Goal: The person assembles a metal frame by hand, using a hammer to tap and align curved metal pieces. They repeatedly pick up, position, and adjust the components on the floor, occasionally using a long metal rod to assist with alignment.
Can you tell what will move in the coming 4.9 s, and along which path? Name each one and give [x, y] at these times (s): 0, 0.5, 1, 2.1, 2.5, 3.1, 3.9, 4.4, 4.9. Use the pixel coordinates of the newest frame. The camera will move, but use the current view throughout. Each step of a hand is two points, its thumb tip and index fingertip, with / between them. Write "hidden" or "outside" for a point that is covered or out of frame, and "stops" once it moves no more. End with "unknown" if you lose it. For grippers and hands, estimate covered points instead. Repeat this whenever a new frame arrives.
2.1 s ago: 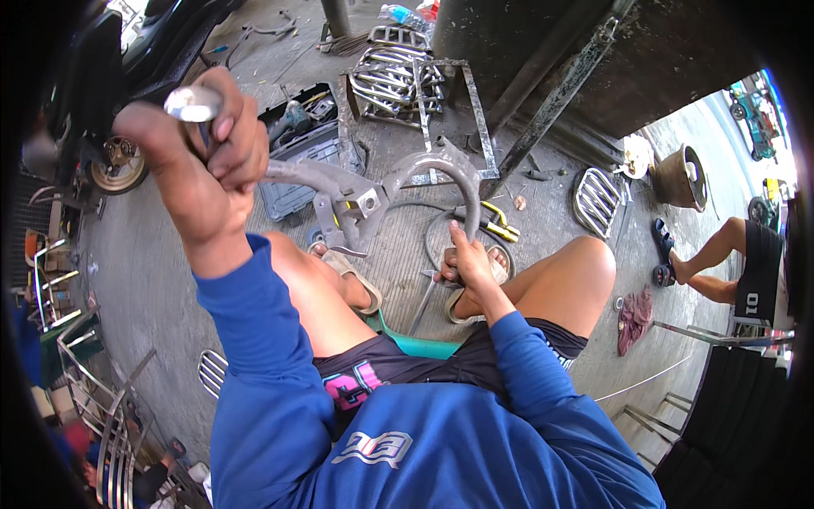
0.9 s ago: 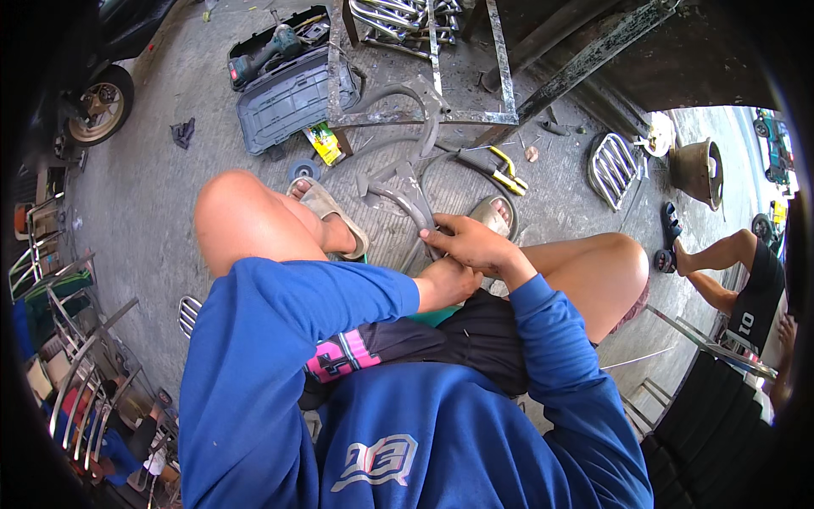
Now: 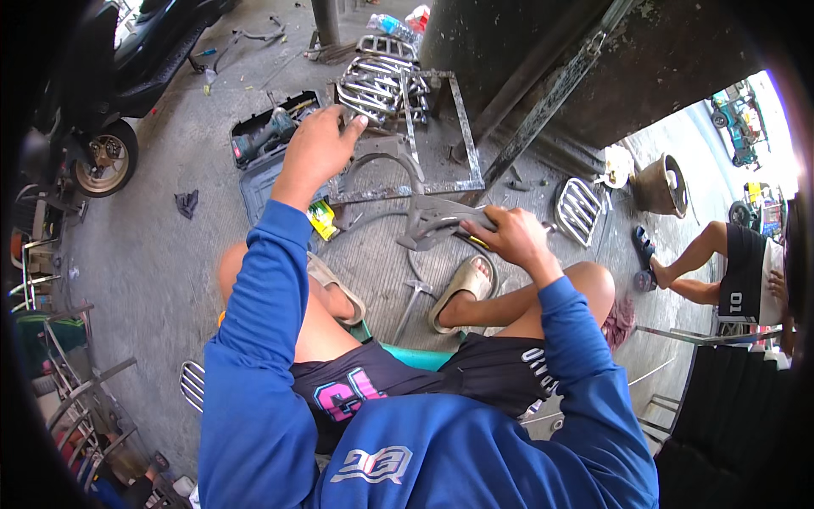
U-shaped grey metal tube piece: [379, 153] [413, 105] [406, 19] [454, 175] [432, 167] [376, 130] [419, 221] [406, 194] [390, 204]
metal lever piece with bracket and chrome end: [460, 216] [492, 170] [528, 159] [595, 134] [637, 174] [640, 153] [685, 228] [645, 201] [625, 191]
left hand: [369, 125]/[343, 116] [367, 133]/[335, 128] [335, 54]/[334, 84] [414, 239]/[401, 233] [431, 204]/[436, 242] [406, 169]/[415, 209] [420, 268]/[416, 244] [416, 226]/[425, 231] [418, 240]/[411, 217]
right hand: [466, 226]/[497, 228] [498, 174]/[526, 182] [540, 157]/[557, 158] [646, 65]/[631, 67] [707, 125]/[690, 121] [724, 123]/[706, 113] [775, 190]/[762, 188] [749, 223]/[738, 213] [759, 192]/[728, 188]

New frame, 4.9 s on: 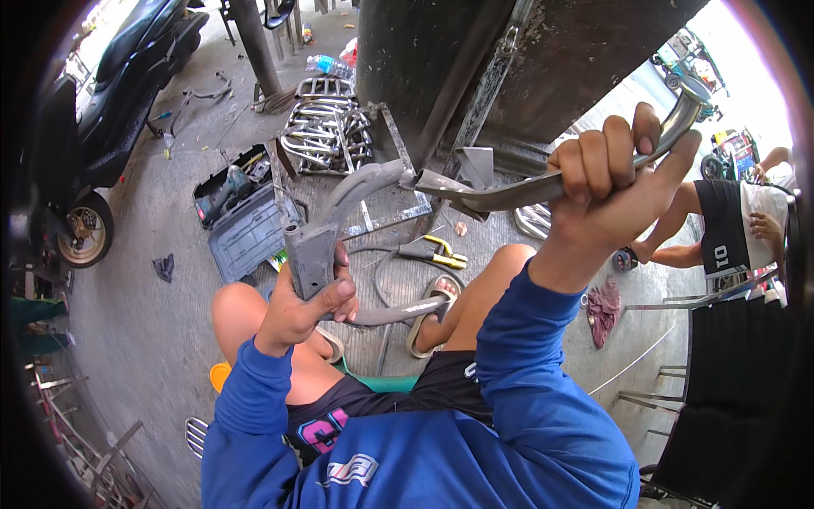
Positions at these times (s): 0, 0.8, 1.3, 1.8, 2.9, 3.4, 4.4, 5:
U-shaped grey metal tube piece: [312, 255] [316, 257] [344, 275] [251, 257] [315, 267] [313, 276] [341, 303] [312, 264]
metal lever piece with bracket and chrome end: [528, 192] [528, 193] [484, 132] [509, 150] [460, 171] [456, 170] [501, 196] [466, 138]
left hand: [339, 283]/[336, 261] [349, 278]/[343, 256] [351, 291]/[343, 270] [277, 289]/[281, 262] [319, 301]/[328, 287] [323, 313]/[328, 290] [329, 322]/[344, 281] [305, 290]/[310, 245]
right hand: [697, 142]/[651, 153] [676, 203]/[636, 184] outside/[521, 42] [598, 51]/[577, 68] [480, 86]/[473, 105] [477, 82]/[467, 101] [614, 124]/[574, 160] [464, 95]/[459, 116]

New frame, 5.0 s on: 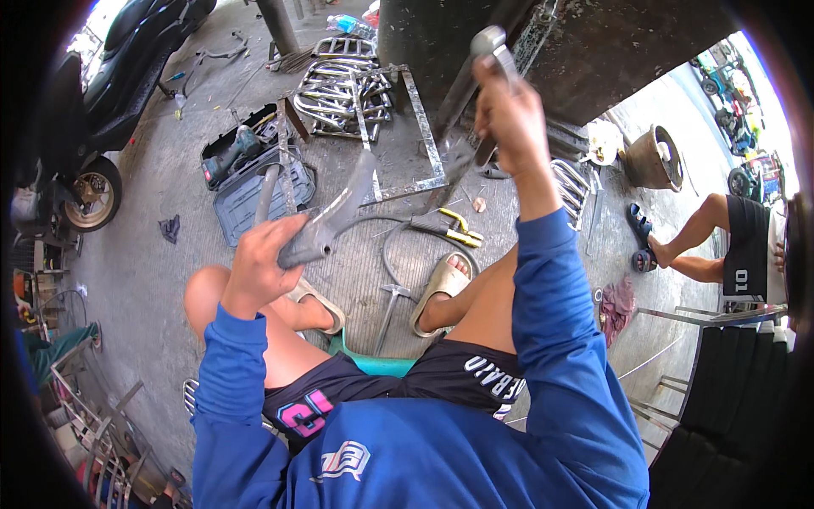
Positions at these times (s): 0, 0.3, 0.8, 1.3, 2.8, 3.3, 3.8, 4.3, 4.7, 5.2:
U-shaped grey metal tube piece: [305, 239] [279, 228] [286, 212] [295, 208] [299, 202] [297, 201] [297, 201] [298, 201] [306, 203] [308, 208]
metal lever piece with bracket and chrome end: [492, 108] [481, 116] [472, 118] [474, 116] hidden hidden [483, 113] [485, 112] stops
left hand: [297, 266]/[303, 218] [276, 245]/[292, 210] [289, 217]/[305, 187] [297, 223]/[318, 184] [297, 213]/[319, 179] [296, 210]/[319, 179] [294, 208]/[316, 178] [296, 216]/[318, 181] [300, 217]/[322, 181] [305, 209]/[321, 187]
right hand: [492, 59]/[485, 83] [571, 71]/[549, 108] [566, 83]/[544, 125] [576, 83]/[551, 127] unknown

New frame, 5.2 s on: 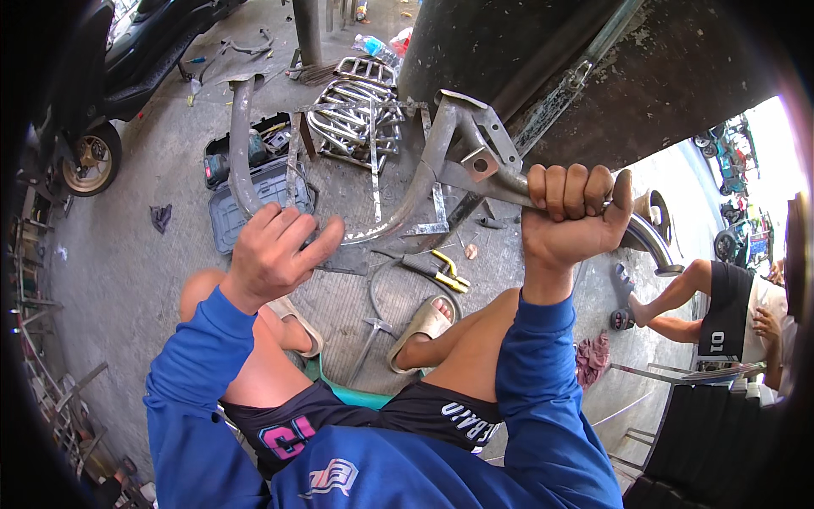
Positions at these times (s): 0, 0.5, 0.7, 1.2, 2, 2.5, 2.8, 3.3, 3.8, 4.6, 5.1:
U-shaped grey metal tube piece: [318, 242] [317, 237] [315, 234] [314, 224] [320, 223] [326, 226] [327, 237] [322, 241] [325, 248] [323, 245] [273, 185]
metal lever piece with bracket and chrome end: [515, 185] [516, 183] [513, 179] [513, 167] [514, 165] [522, 169] [539, 170] [545, 172] [547, 176] [539, 174] [504, 167]
left hand: [314, 241]/[336, 223] [312, 239]/[336, 218] [307, 240]/[337, 214] [319, 237]/[349, 208] [320, 233]/[350, 208] [330, 237]/[354, 214] [334, 242]/[355, 219] [338, 238]/[350, 225] [341, 247]/[354, 231] [339, 248]/[357, 226] [303, 219]/[301, 186]
right hand: [631, 177]/[595, 215] [626, 179]/[588, 213] [615, 173]/[580, 204] [609, 161]/[576, 191] [613, 162]/[579, 193] [631, 168]/[595, 197] [650, 175]/[610, 203] [651, 171]/[611, 201] [644, 157]/[609, 192] [637, 155]/[605, 192] [557, 145]/[555, 172]

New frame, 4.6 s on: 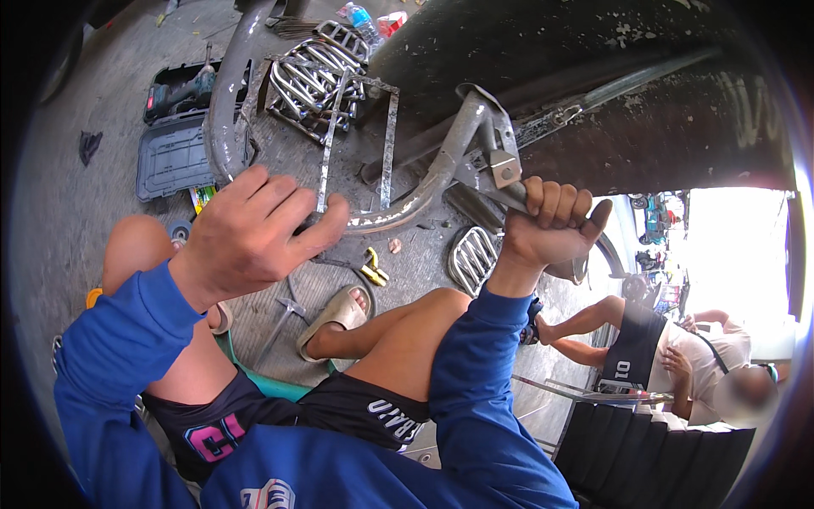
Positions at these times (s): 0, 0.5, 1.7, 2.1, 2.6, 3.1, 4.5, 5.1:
U-shaped grey metal tube piece: [286, 216] [245, 127] [246, 158] [261, 136] [249, 135] [256, 138] [237, 151] [254, 162]
metal lever piece with bracket and chrome end: [515, 193] [473, 176] [474, 180] [476, 172] [467, 165] [481, 178] [459, 174] [455, 191]
left hand: [303, 224]/[333, 202] [271, 179]/[275, 138] [255, 245]/[292, 192] [256, 171]/[284, 154] [250, 131]/[273, 122] [252, 202]/[277, 169] [244, 225]/[269, 173] [266, 239]/[279, 186]
right hand: [611, 204]/[574, 227] [528, 169]/[521, 194] [563, 170]/[545, 199] [559, 172]/[540, 196] [552, 166]/[532, 191] [577, 180]/[549, 204] [516, 149]/[509, 165] [483, 142]/[490, 144]

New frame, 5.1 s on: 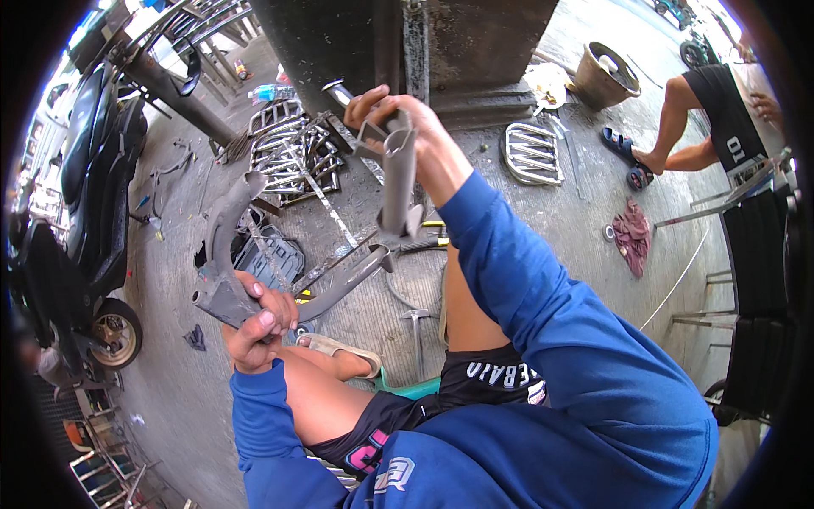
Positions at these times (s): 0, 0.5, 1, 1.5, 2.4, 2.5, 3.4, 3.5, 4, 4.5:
U-shaped grey metal tube piece: [229, 293] [269, 291] [258, 323] [271, 322] [386, 293] [394, 295] hidden hidden hidden [383, 306]
metal lever piece with bracket and chrome end: [392, 153] [380, 171] [360, 262] [368, 186] [414, 121] [411, 116] [396, 134] [391, 143] [290, 226] [235, 283]
left hand: [267, 319]/[256, 286] [317, 306]/[301, 275] [320, 329]/[295, 263] [318, 338]/[304, 296] [402, 302]/[400, 280] [393, 297]/[393, 281] [372, 405]/[390, 407] [382, 407]/[390, 408] [224, 381]/[195, 369] [220, 235]/[234, 233]
right hand: [368, 102]/[371, 97] [289, 117]/[303, 141] [253, 258]/[278, 282] [302, 157]/[296, 187] [402, 74]/[377, 84] [399, 69]/[375, 79] [386, 64]/[370, 62] [380, 68]/[363, 67] [246, 199]/[246, 164] [374, 296]/[387, 300]

